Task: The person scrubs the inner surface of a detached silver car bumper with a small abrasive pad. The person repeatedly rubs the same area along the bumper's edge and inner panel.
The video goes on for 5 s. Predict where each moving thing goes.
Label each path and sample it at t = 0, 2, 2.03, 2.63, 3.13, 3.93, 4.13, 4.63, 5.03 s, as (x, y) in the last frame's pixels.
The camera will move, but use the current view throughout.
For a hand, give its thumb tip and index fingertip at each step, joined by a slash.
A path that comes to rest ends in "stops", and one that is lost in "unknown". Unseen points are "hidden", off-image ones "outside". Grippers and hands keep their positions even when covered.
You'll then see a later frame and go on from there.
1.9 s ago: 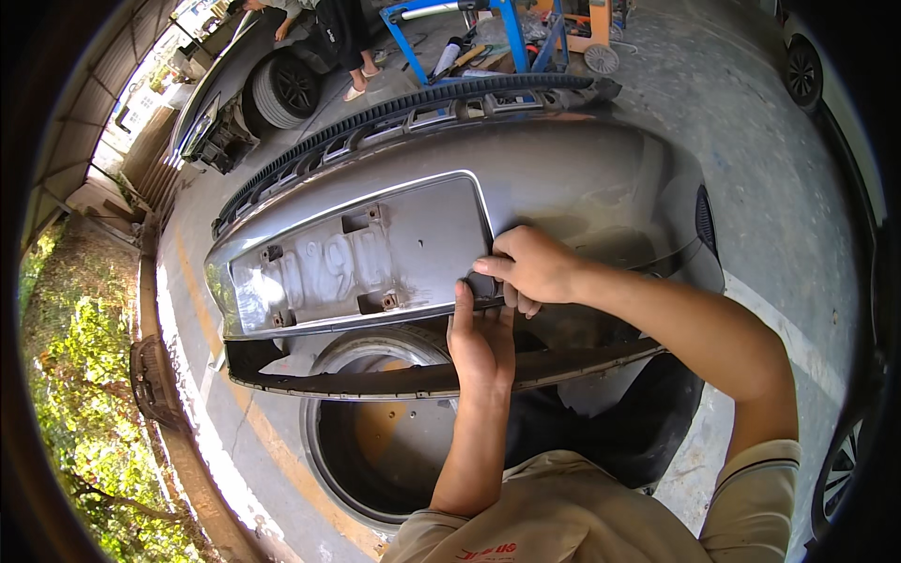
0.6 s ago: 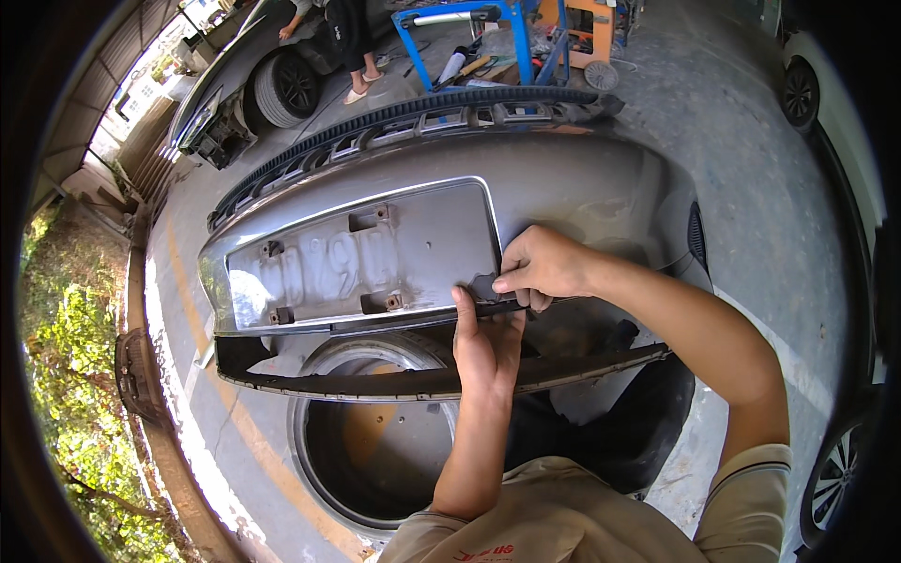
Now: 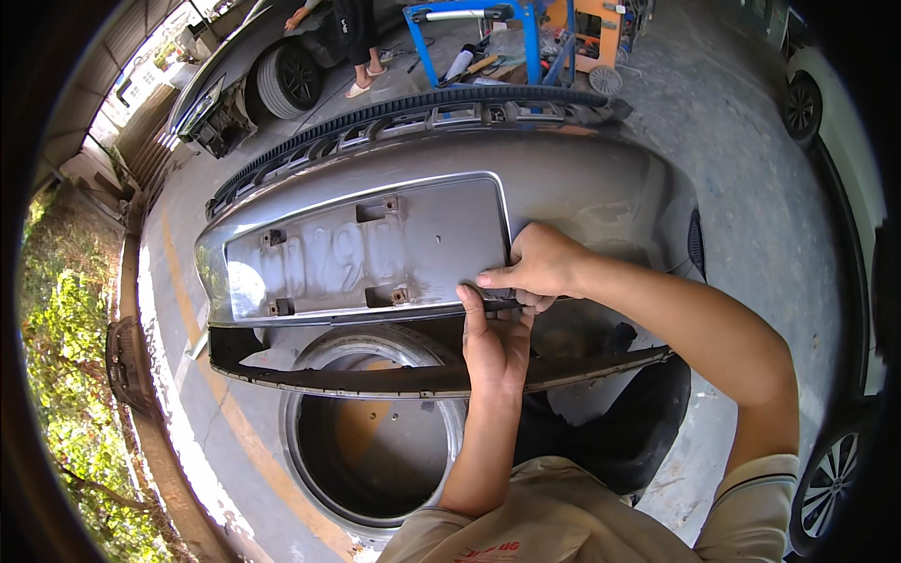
left hand: (460, 292)/(492, 273) (483, 283)/(494, 275) (484, 283)/(494, 276) (490, 285)/(493, 275) (486, 283)/(490, 277) (492, 283)/(492, 273) stops
right hand: (481, 276)/(510, 287) (502, 275)/(519, 288) (503, 276)/(519, 289) (504, 280)/(518, 287) (510, 279)/(519, 289) (510, 277)/(519, 291) (509, 276)/(517, 292) (509, 264)/(522, 292) (481, 278)/(515, 292)

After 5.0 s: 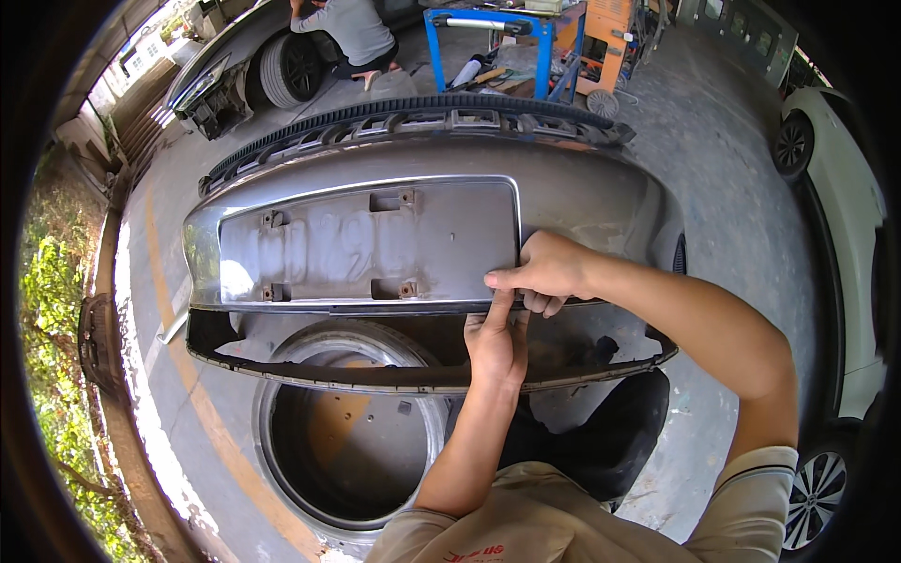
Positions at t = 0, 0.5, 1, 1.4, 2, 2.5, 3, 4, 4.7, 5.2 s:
left hand: (504, 285)/(500, 274) (510, 289)/(503, 271) (478, 284)/(500, 268) (474, 286)/(505, 271) (481, 282)/(495, 273) (462, 283)/(496, 273) (465, 283)/(496, 271) (481, 284)/(494, 277) (483, 287)/(495, 277) (496, 278)/(502, 273)
right hand: (488, 278)/(518, 295) (494, 281)/(515, 292) (493, 284)/(510, 288) (501, 283)/(522, 294) (514, 273)/(523, 295) (517, 276)/(520, 297) (502, 275)/(516, 296) (511, 279)/(519, 295) stops

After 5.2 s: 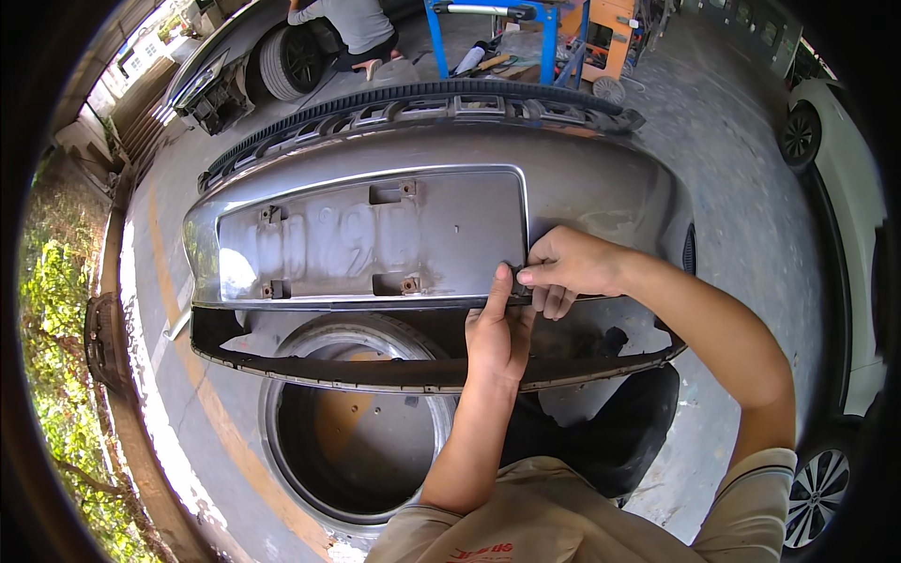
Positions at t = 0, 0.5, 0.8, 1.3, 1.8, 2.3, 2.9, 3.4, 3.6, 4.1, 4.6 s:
left hand: (501, 271)/(507, 266) (504, 268)/(506, 263) (501, 269)/(505, 262) (492, 278)/(497, 270) (486, 278)/(498, 270) (477, 282)/(501, 270) (505, 280)/(500, 270) (503, 278)/(501, 269) (496, 281)/(502, 270) (497, 280)/(500, 269) (507, 282)/(499, 270)

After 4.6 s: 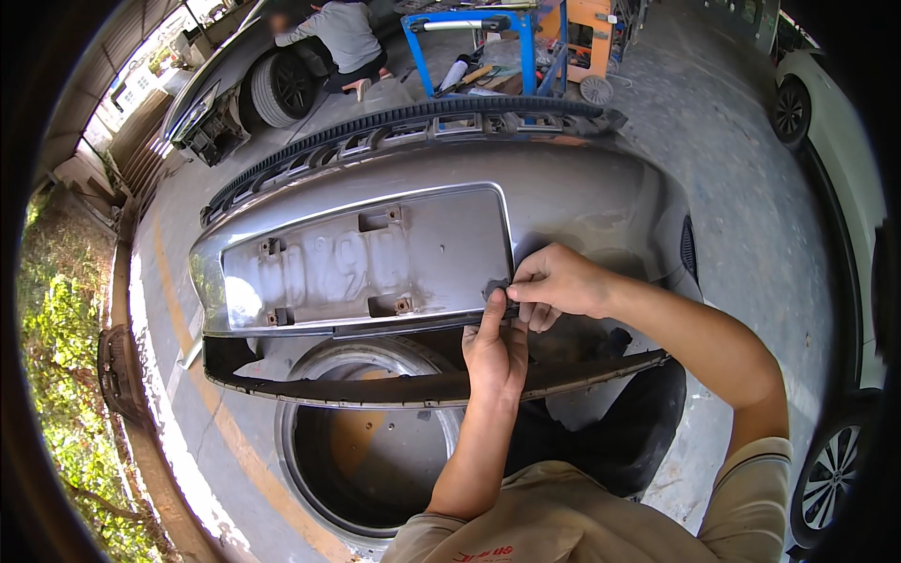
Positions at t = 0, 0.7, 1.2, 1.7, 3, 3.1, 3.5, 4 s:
left hand: (498, 295)/(490, 284) (495, 294)/(489, 282) (493, 296)/(480, 282) (483, 296)/(475, 283) (484, 332)/(508, 318) (518, 357)/(527, 336) (545, 367)/(540, 349) (483, 372)/(489, 340)
right hand: (510, 290)/(515, 302) (515, 291)/(518, 305) (547, 447)/(550, 448) (541, 446)/(543, 448) (553, 436)/(554, 438) (562, 436)/(564, 437) (574, 441)/(575, 430) (553, 455)/(555, 436)

